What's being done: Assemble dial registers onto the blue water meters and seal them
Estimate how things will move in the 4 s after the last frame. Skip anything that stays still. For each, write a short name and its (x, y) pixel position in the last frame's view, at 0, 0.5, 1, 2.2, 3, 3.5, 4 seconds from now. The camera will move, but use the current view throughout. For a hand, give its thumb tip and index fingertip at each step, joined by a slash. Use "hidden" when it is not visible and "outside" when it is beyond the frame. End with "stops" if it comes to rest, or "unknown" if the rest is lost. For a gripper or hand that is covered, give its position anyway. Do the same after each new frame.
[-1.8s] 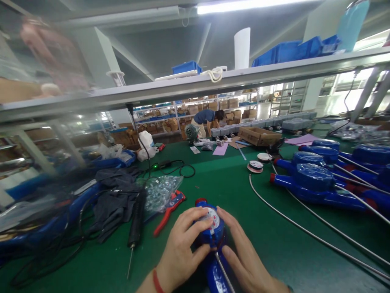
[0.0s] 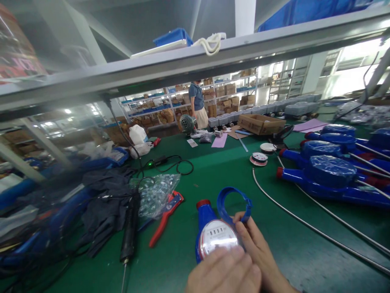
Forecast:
blue plastic retaining ring: (234, 206) (233, 209) (231, 218) (211, 244) (210, 248) stops
blue water meter with white dial and metal cable: (216, 247) hidden hidden (222, 287) (221, 292) stops
right hand: (238, 222)/(233, 222) (237, 225)/(232, 225) (236, 243)/(229, 222) (232, 266)/(227, 221) (231, 245)/(220, 221) (220, 258)/(219, 222) (219, 256)/(219, 225)

